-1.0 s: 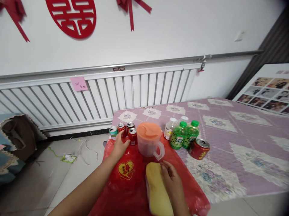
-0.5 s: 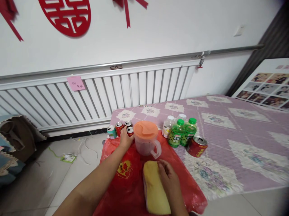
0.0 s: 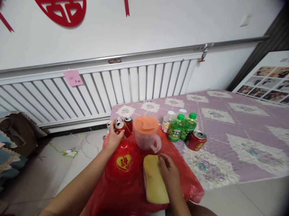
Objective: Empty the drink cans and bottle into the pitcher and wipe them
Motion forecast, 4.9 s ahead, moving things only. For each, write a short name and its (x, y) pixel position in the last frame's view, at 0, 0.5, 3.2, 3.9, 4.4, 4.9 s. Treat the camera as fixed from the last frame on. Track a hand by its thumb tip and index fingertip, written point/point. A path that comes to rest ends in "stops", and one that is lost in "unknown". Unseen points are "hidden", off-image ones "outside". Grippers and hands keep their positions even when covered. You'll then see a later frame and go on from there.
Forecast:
red drink can: (120, 128) (123, 159) (121, 155) stops
clear pitcher with orange lid: (146, 133) (146, 133) hidden (149, 127) (148, 136) hidden
left hand: (123, 130)/(115, 119) (118, 157)/(119, 137) (119, 160)/(119, 144) stops
right hand: (160, 157)/(159, 155) (138, 172)/(140, 157) unknown

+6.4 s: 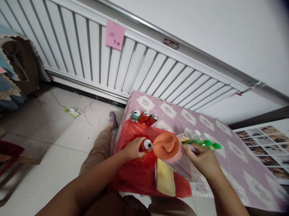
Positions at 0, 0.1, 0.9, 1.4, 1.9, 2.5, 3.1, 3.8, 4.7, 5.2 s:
right hand: (182, 146)/(188, 154) (182, 146)/(186, 152) (179, 144)/(183, 149) stops

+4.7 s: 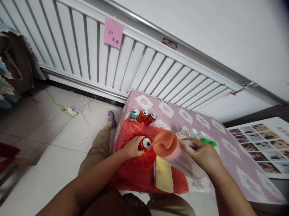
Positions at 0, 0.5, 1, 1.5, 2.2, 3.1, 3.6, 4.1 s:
right hand: (180, 142)/(184, 146) (180, 142)/(183, 147) (179, 142)/(182, 146) (179, 142)/(182, 147) (178, 142)/(182, 147) (178, 144)/(180, 149) (191, 144)/(190, 150) unknown

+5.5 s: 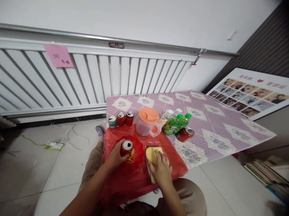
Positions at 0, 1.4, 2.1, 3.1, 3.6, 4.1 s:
yellow cloth: (154, 162) (168, 164) (130, 145) (122, 154) (145, 157) (135, 154)
right hand: (151, 161)/(155, 151) (169, 160)/(170, 150) (134, 148)/(128, 139) (128, 165)/(119, 155) (151, 163)/(142, 150) (136, 156)/(134, 143)

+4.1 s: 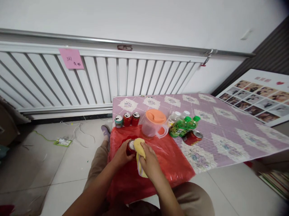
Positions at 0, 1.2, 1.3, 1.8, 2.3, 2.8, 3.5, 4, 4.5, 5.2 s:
red drink can: (131, 148) (131, 145) (133, 146) (135, 148) (139, 153) (137, 150) (135, 147) (139, 156) (133, 149) (132, 147)
yellow cloth: (141, 155) (154, 161) (151, 158) (147, 163) (148, 173) (147, 162) (146, 165) (150, 168) (144, 159) (144, 165)
left hand: (133, 155)/(131, 140) (133, 152)/(131, 136) (134, 153)/(133, 137) (137, 153)/(132, 136) (139, 160)/(137, 139) (137, 159)/(135, 141) (137, 153)/(130, 138) (139, 162)/(137, 144) (139, 154)/(133, 140) (137, 152)/(128, 136)
right hand: (143, 157)/(140, 143) (156, 160)/(156, 147) (152, 159)/(152, 145) (150, 156)/(149, 148) (149, 159)/(143, 150) (148, 158)/(150, 146) (147, 157)/(147, 149) (149, 159)/(147, 150) (144, 165)/(144, 148) (145, 160)/(147, 148)

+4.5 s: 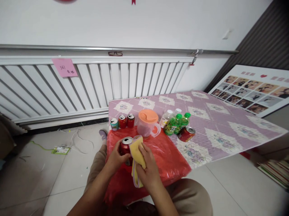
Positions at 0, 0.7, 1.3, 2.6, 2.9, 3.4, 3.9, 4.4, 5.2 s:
red drink can: (126, 148) (126, 147) (131, 153) (126, 147) (121, 145) (122, 147) (136, 157) (152, 162) hidden
yellow cloth: (137, 157) (138, 163) (142, 167) (134, 176) (137, 178) (162, 167) (163, 163) stops
left hand: (132, 153)/(127, 140) (131, 151)/(122, 137) (128, 157)/(129, 142) (126, 153)/(122, 137) (123, 149)/(117, 136) (124, 150)/(119, 140) (137, 163)/(133, 146) (149, 172)/(144, 150) (146, 167)/(144, 157)
right hand: (138, 163)/(137, 146) (138, 158)/(141, 146) (140, 159)/(140, 147) (135, 161)/(131, 155) (140, 167)/(134, 158) (159, 162)/(160, 150) (147, 171)/(147, 153) (154, 175)/(154, 152) unknown

